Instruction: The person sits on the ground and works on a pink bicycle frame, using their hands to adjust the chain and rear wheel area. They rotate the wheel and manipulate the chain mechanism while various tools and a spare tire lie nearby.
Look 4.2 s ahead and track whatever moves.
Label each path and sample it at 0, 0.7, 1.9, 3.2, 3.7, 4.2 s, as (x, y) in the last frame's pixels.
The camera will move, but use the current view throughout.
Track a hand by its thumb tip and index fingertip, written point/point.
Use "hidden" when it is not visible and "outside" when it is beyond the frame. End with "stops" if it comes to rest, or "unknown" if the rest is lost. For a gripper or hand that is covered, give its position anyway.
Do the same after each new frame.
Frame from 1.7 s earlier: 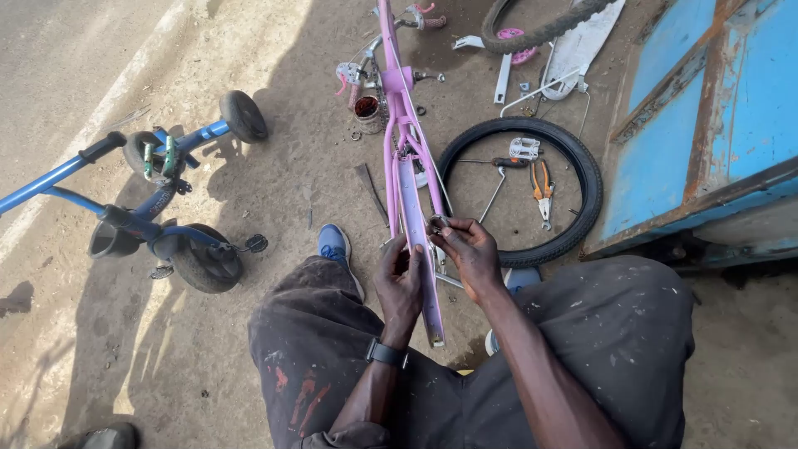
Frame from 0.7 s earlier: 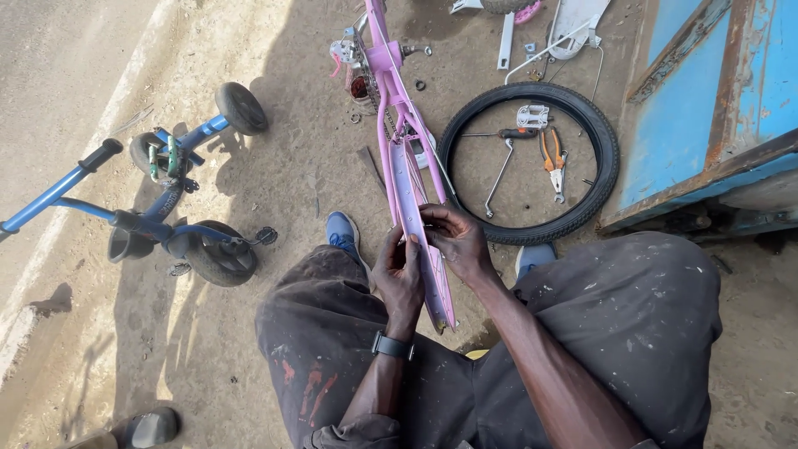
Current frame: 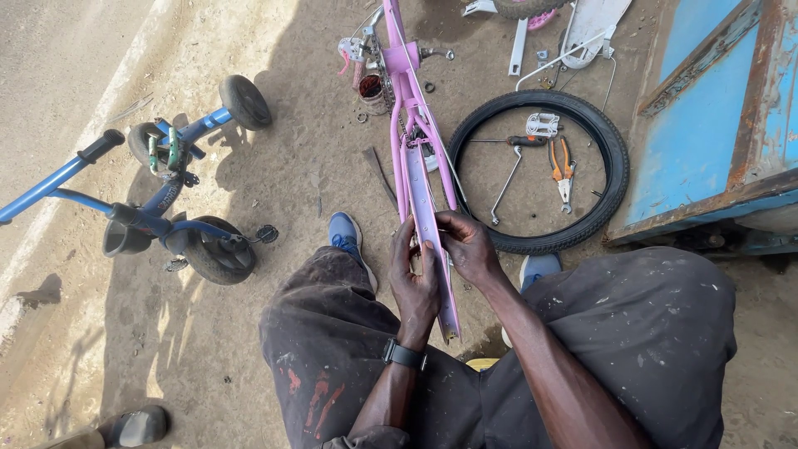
left hand: (427, 243)/(411, 218) (426, 237)/(423, 222) (426, 239)/(415, 216) (426, 244)/(419, 224) (423, 241)/(417, 227) (424, 240)/(424, 239)
right hand: (425, 233)/(423, 220) (448, 228)/(458, 196) (425, 232)/(422, 215) (425, 240)/(426, 228) (433, 230)/(436, 216) (430, 233)/(416, 219)

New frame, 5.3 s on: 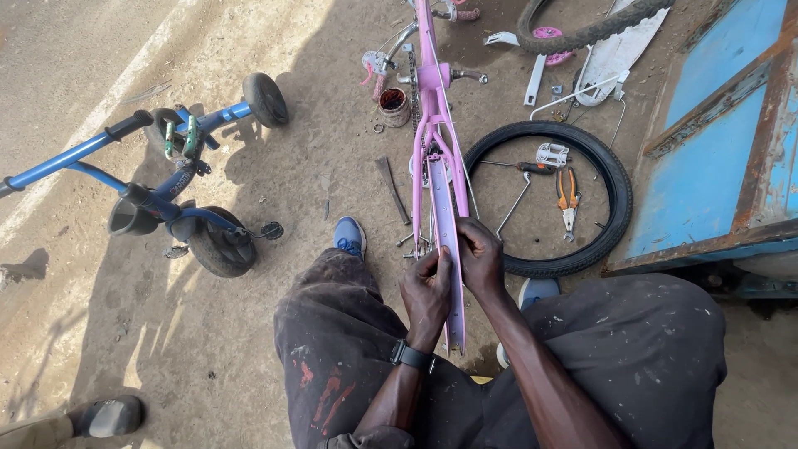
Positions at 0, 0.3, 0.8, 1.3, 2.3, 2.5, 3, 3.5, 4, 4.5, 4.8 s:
left hand: (445, 250)/(457, 256) (438, 244)/(426, 240) (442, 253)/(438, 232) (443, 269)/(437, 237) (445, 262)/(438, 233) (446, 264)/(441, 235) (444, 258)/(437, 235) (442, 252)/(437, 227) (442, 254)/(435, 226) (441, 236)/(434, 216) (427, 238)/(423, 224)
right hand: (451, 228)/(440, 232) (451, 246)/(437, 226) (435, 253)/(438, 257) (465, 251)/(459, 235) (453, 247)/(439, 235) (446, 244)/(435, 239) (449, 241)/(437, 237) (450, 242)/(449, 242) (450, 242)/(436, 236) (449, 223)/(439, 211) (442, 210)/(435, 199)

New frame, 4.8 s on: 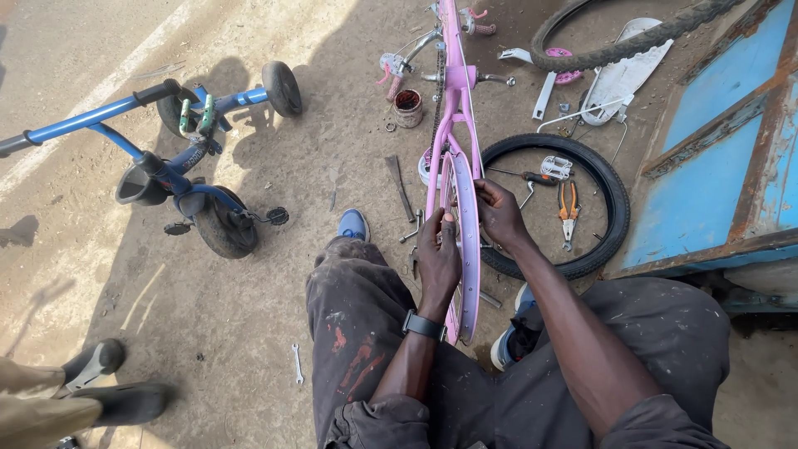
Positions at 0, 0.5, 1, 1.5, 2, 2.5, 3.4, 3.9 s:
left hand: (450, 217)/(444, 206) (427, 233)/(419, 221) (423, 231)/(424, 223) (443, 240)/(441, 233) (436, 240)/(436, 233) (418, 240)/(419, 232) (439, 234)/(438, 229) (472, 236)/(464, 214)
right hand: (462, 196)/(456, 186) (457, 178)/(451, 166) (460, 303)/(458, 291) (462, 339)/(459, 328) (464, 304)/(464, 297) (467, 187)/(468, 186) (452, 168)/(450, 165) (469, 219)/(468, 206)

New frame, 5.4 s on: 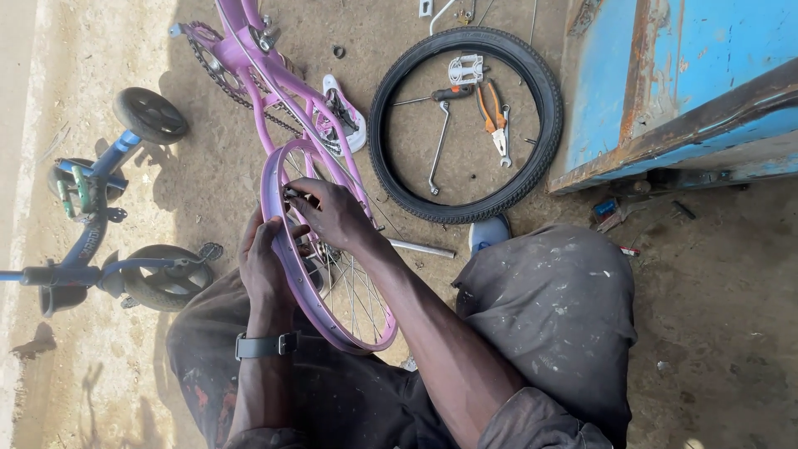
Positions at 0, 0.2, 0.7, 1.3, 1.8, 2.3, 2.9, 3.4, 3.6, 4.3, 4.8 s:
pink spoked wheel rim without tire: (329, 246) (330, 247) (328, 246) (324, 252) (308, 265) (299, 272) (272, 296) (308, 254) (293, 270) (297, 288) (307, 288)
left hand: (279, 223)/(271, 200) (281, 223)/(275, 201) (275, 216)/(269, 198) (283, 227)/(267, 197) (271, 243)/(250, 211) (278, 243)/(258, 216) (265, 288)/(254, 259) (238, 312)/(237, 279) (238, 308)/(236, 274) (241, 307)/(246, 284) (240, 312)/(250, 282)
right hand: (290, 198)/(282, 191) (294, 193)/(284, 188) (292, 195)/(279, 188) (290, 204)/(274, 197) (293, 214)/(278, 211) (282, 228)/(282, 222) unknown

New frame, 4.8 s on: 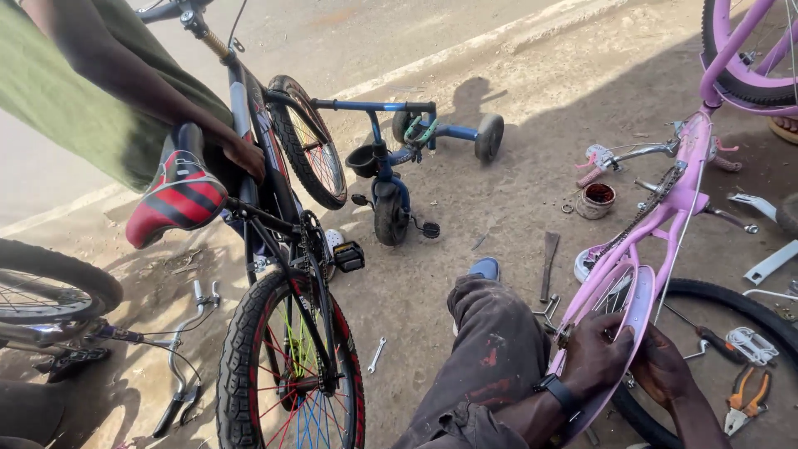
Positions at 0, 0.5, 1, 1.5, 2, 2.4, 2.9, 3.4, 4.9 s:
pink spoked wheel rim without tire: (605, 349) (601, 353) (601, 348) (602, 347) (622, 344) (624, 349) (626, 348) (628, 347) (626, 356)
left hand: (628, 329)/(626, 316) (626, 329)/(625, 310) (624, 330)/(615, 307) (625, 332)/(614, 315) (645, 338)/(636, 320) (642, 334)/(641, 315) (640, 333)/(641, 311) (644, 331)/(634, 310) (633, 330)/(638, 314)
right hand: (634, 334)/(621, 319) (628, 339)/(627, 317) (625, 331)/(627, 324) (644, 329)/(618, 318) (649, 324)/(632, 323) (635, 326)/(628, 321) (639, 330)/(637, 316) (642, 322)/(654, 335) (647, 331)/(651, 311)

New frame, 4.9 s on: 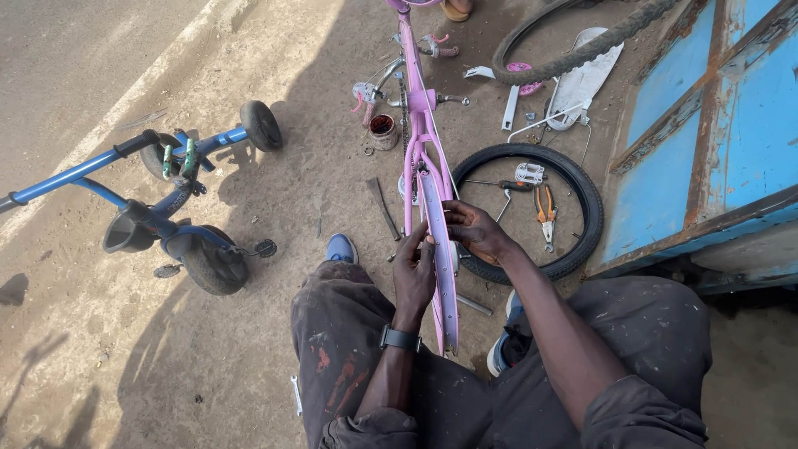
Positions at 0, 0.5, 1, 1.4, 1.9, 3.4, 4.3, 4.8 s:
pink spoked wheel rim without tire: (438, 259) (439, 249) (436, 258) (436, 264) (436, 261) (437, 248) (438, 238) (439, 241)
left hand: (428, 238)/(425, 222) (432, 244)/(428, 227) (434, 244)/(434, 222) (432, 246)/(436, 223) (432, 246)/(429, 223) (439, 259)/(431, 232) (444, 249)/(437, 242) (446, 248)/(433, 225)
right hand: (440, 229)/(436, 211) (439, 239)/(436, 220) (433, 230)/(445, 231) (432, 237)/(431, 232) (432, 238)/(430, 234) (447, 262)/(441, 256) (455, 218)/(441, 210) (447, 217)/(439, 213)

